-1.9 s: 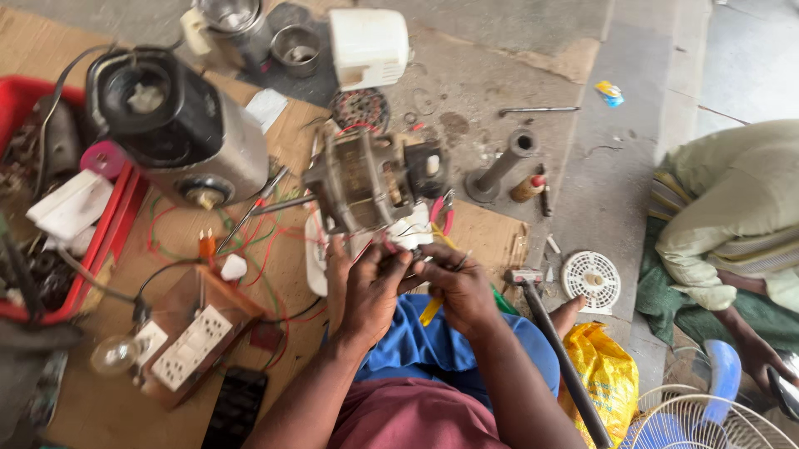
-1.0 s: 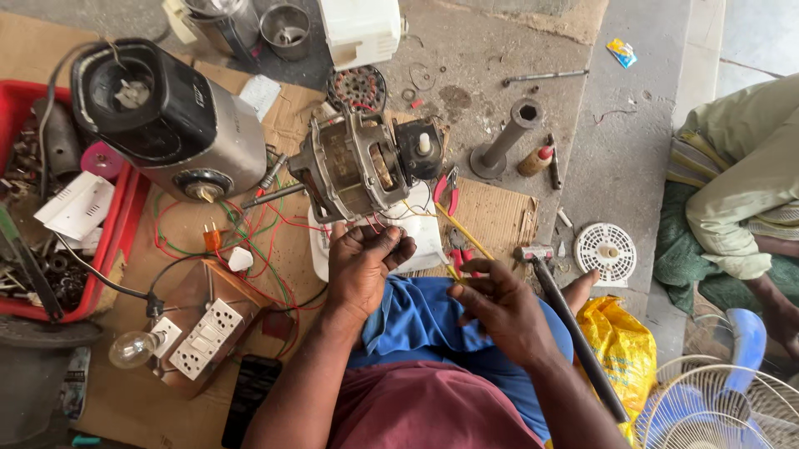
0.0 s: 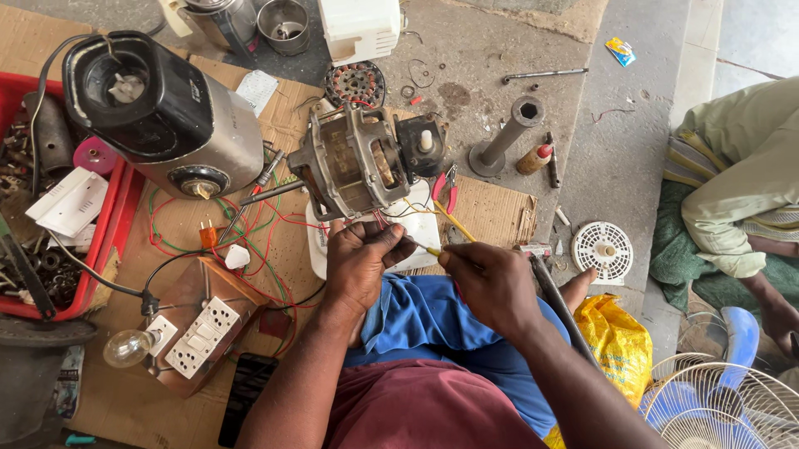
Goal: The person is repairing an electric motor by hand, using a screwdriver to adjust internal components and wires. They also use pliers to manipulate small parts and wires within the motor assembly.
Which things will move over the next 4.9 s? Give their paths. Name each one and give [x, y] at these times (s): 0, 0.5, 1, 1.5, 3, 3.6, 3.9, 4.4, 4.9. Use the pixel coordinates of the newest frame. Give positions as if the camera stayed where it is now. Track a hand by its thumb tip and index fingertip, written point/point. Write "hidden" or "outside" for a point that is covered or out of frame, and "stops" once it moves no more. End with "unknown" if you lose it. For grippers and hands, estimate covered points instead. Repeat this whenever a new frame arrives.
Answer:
small yellow screwdriver: [437, 253] [435, 253] [444, 246] [424, 271] [437, 261] [433, 261] [425, 261] [427, 272] [440, 262]
left hand: [397, 227]/[394, 228] [398, 228]/[394, 229] [390, 225]/[388, 221] [369, 207]/[366, 203] [393, 238]/[396, 236] [391, 238]/[391, 234] [386, 236]/[388, 231] [387, 242]/[385, 239] [391, 233]/[394, 228]
right hand: [447, 258]/[450, 259] [441, 249]/[446, 267] [446, 256]/[448, 248] [426, 277]/[422, 270] [444, 272]/[440, 259] [433, 275]/[435, 257] [426, 273]/[426, 257] [436, 265]/[427, 270] [446, 275]/[437, 256]

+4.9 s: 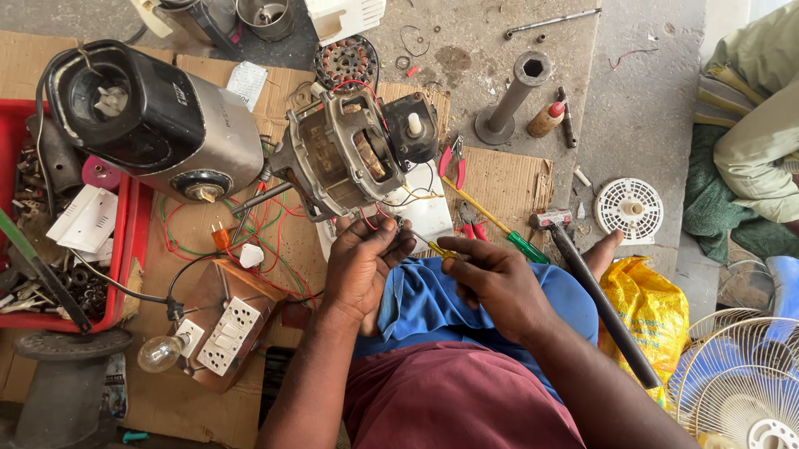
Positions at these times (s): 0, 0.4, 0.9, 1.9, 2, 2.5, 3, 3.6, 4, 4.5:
small yellow screwdriver: [441, 251] [441, 252] [419, 252] [416, 255] [417, 257] [432, 268] [495, 238] [461, 219] [480, 230] [501, 229]
left hand: [389, 224]/[391, 219] [387, 225]/[392, 223] [386, 225]/[388, 222] [393, 229]/[392, 241] [394, 229]/[393, 239] [396, 230]/[396, 236] [386, 240]/[378, 221] [443, 274]/[430, 232] [466, 244]/[451, 217] [453, 240]/[452, 220]
right hand: [447, 265]/[438, 245] [445, 265]/[438, 247] [432, 271]/[419, 248] [421, 268]/[414, 252] [422, 268]/[415, 255] [433, 255]/[417, 252] [462, 233]/[474, 222] [444, 228]/[450, 220] [453, 246]/[449, 235] [462, 239]/[461, 230]

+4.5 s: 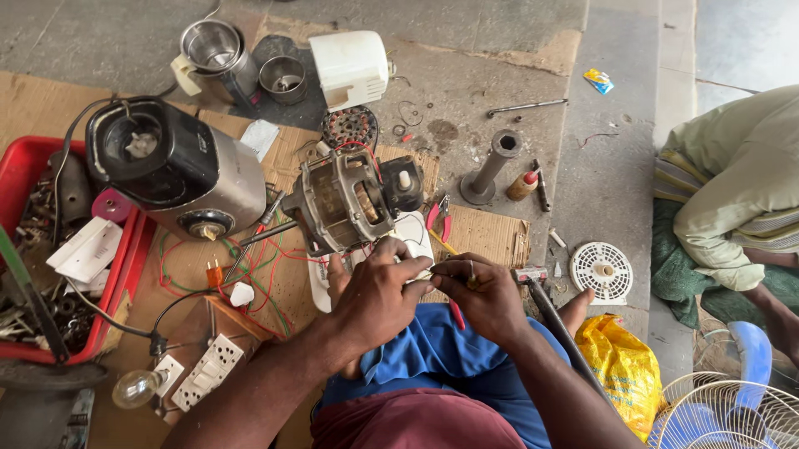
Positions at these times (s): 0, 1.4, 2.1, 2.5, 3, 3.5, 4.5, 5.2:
small yellow screwdriver: [472, 274] [475, 314] [454, 380] stops
large red-handled pliers: [456, 309] [456, 309] [456, 309] [461, 276] [489, 288] [463, 286] [475, 300] [475, 300]
small pink-handled wire stripper: [439, 217] [439, 217] [439, 217] [439, 217] [439, 217] [439, 217] [446, 216] [479, 256]
left hand: [427, 283]/[427, 264] [414, 272]/[417, 269] [419, 262]/[420, 261] [416, 258]/[420, 255] [420, 265]/[421, 257] [416, 264]/[417, 255] [415, 286]/[419, 274] [420, 272]/[416, 265]
right hand: [437, 283]/[436, 275] [476, 252]/[475, 272] [466, 322]/[470, 327] [454, 294]/[464, 297] [485, 326]/[487, 323] [463, 317]/[474, 311] [445, 217]/[442, 222] [472, 282]/[464, 246]

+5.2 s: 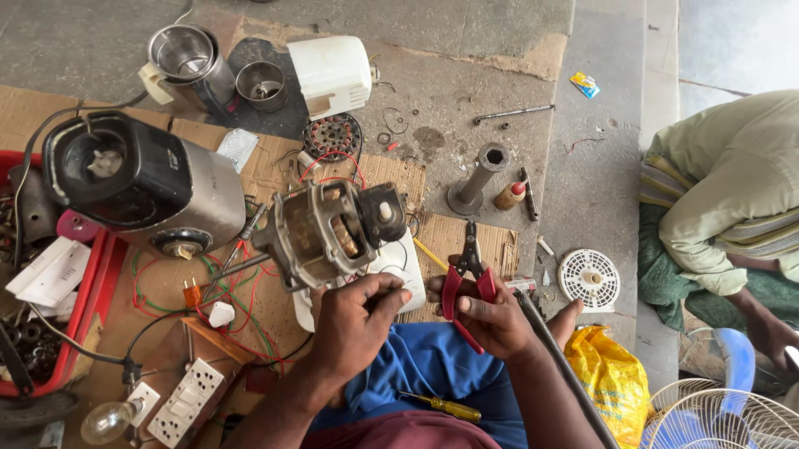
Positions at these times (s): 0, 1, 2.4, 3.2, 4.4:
small pink-handled wire stripper: [468, 279] [419, 316] [477, 257] [459, 265] [459, 265]
left hand: [406, 295]/[403, 288] [409, 278]/[412, 270] [401, 302]/[396, 284] [398, 306]/[399, 309] [394, 310]/[399, 307]
right hand: [462, 303]/[452, 264] [393, 359]/[414, 284] [447, 266]/[483, 260] [415, 313]/[410, 308] [423, 289]/[416, 304]

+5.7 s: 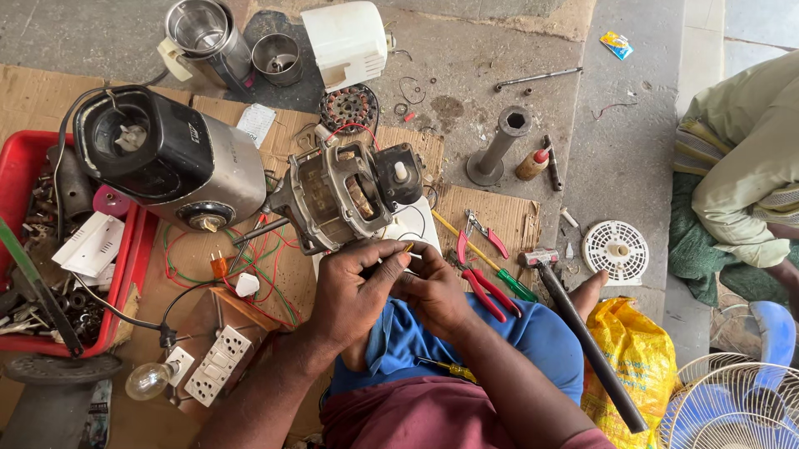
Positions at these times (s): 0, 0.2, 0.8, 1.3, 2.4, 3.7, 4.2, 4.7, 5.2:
small yellow screwdriver: [454, 369] [454, 369] [454, 369] [454, 369] [454, 369] [449, 366] [445, 272] [436, 270] [452, 271]
left hand: [405, 257]/[408, 246] [404, 257]/[404, 245] [393, 258]/[396, 244] [394, 259]/[395, 251] [397, 260]/[399, 244] [398, 263]/[404, 252] [399, 259]/[400, 252] [389, 263]/[401, 249] [386, 265]/[399, 252]
right hand: [395, 274]/[396, 246] [395, 270]/[396, 246] [420, 265]/[407, 243] [417, 267]/[409, 249] [422, 258]/[408, 248] [457, 369]/[457, 359] [454, 292]/[455, 272] [444, 285]/[439, 266] [432, 280]/[437, 261]

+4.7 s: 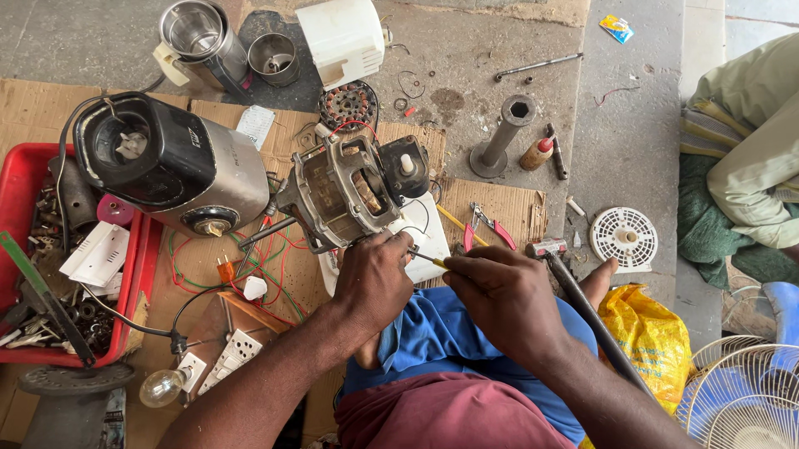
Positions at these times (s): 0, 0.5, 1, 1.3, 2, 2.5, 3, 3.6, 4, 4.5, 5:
small yellow screwdriver: [443, 264] [453, 264] [449, 261] [452, 266] [453, 264] [446, 256] [452, 262] [445, 256] [451, 255] [450, 267] [437, 300]
small black switch with thin wires: [411, 249] [414, 252] [412, 249] [410, 249] [409, 248] [410, 244] [409, 246] [409, 243] [413, 242] [423, 233] [418, 214]
left hand: [397, 261]/[407, 246] [394, 262]/[406, 249] [393, 257]/[405, 248] [397, 253]/[406, 245] [394, 251]/[405, 242] [397, 245]/[407, 240] [399, 249]/[407, 240] [399, 244]/[406, 237] [403, 244]/[410, 233] [419, 271]/[412, 227] [420, 276]/[409, 211]
right hand: [452, 280]/[447, 261] [440, 275]/[444, 256] [447, 269]/[450, 258] [443, 284]/[435, 260] [439, 272]/[439, 253] [439, 258]/[444, 252] [438, 264]/[442, 254] [436, 255]/[448, 258] [452, 254]/[450, 264] [433, 236]/[428, 225] [425, 264]/[422, 264]

